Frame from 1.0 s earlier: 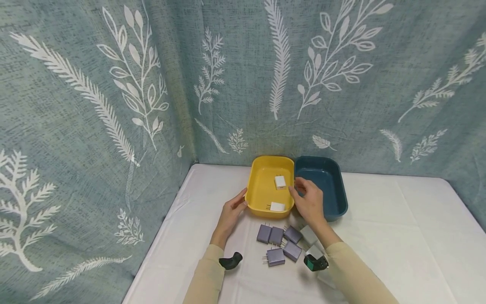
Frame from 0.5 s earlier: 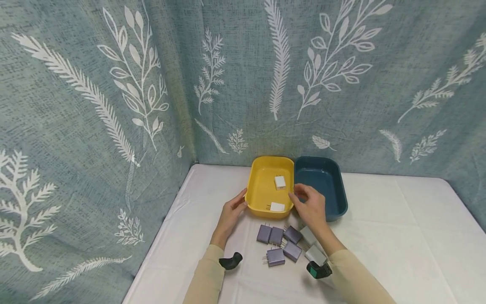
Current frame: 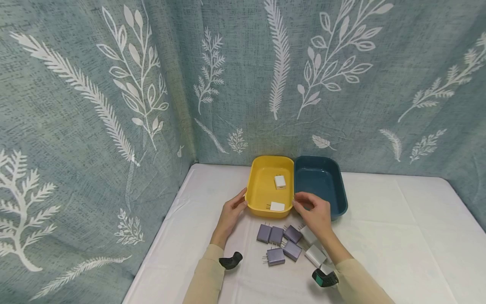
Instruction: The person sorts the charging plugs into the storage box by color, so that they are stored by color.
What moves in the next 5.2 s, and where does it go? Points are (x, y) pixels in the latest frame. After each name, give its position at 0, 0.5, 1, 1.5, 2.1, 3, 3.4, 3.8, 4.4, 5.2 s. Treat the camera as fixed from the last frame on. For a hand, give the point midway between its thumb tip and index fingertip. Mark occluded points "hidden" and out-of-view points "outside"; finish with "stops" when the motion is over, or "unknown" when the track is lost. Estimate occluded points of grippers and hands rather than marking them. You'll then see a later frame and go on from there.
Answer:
right hand: (282, 198) (285, 211) (292, 221) (296, 223) (298, 227) stops

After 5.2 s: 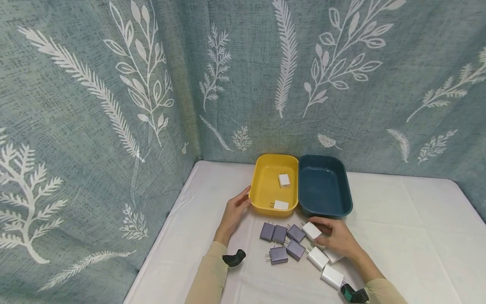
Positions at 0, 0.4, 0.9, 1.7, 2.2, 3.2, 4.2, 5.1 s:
white charging plug: (312, 231) (310, 229) (305, 226) (298, 226) (293, 222) (292, 211) (291, 196) (288, 187)
right hand: (299, 228) (297, 226) (293, 224) (286, 224) (282, 219) (281, 208) (280, 195) (277, 186)

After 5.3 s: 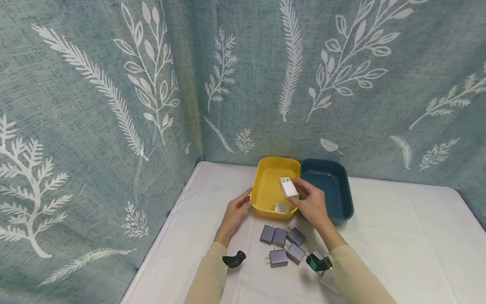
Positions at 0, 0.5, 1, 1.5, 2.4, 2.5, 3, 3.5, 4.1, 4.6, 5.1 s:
right hand: (279, 188) (282, 183) (284, 185) (287, 188) (289, 197) (289, 198) (291, 204) (294, 210) (301, 217) (304, 223) (306, 231)

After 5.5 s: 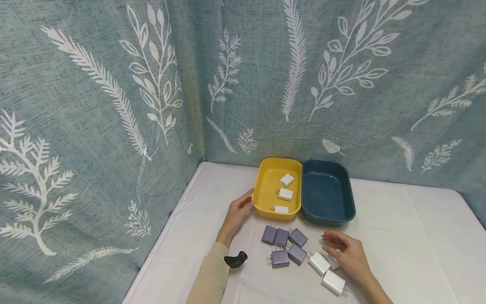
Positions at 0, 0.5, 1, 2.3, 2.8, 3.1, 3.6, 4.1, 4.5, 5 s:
white charging plug: (333, 262) (333, 262) (333, 262) (333, 262) (337, 260) (337, 260) (337, 259) (337, 256) (336, 255) (332, 251)
right hand: (311, 237) (316, 240) (321, 243) (325, 251) (327, 252) (328, 252) (329, 251) (329, 250) (328, 248) (325, 245)

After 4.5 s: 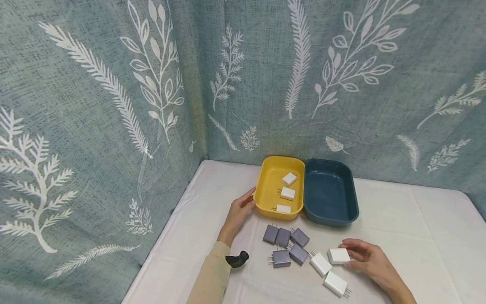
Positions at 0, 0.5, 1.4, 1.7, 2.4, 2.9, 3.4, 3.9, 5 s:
white charging plug: (339, 256) (334, 252) (330, 249) (326, 247) (321, 244) (318, 243) (316, 238) (314, 234) (306, 226)
right hand: (331, 248) (327, 246) (322, 243) (319, 242) (314, 239) (311, 238) (308, 234) (306, 231) (299, 223)

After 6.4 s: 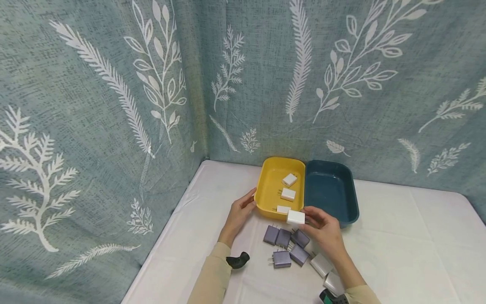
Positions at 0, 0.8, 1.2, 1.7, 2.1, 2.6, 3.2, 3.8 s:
white charging plug: (296, 218) (292, 214) (291, 209) (289, 207) (288, 204) (287, 197) (287, 195) (285, 193)
right hand: (290, 214) (286, 211) (284, 208) (283, 204) (282, 201) (281, 195) (280, 192) (280, 191)

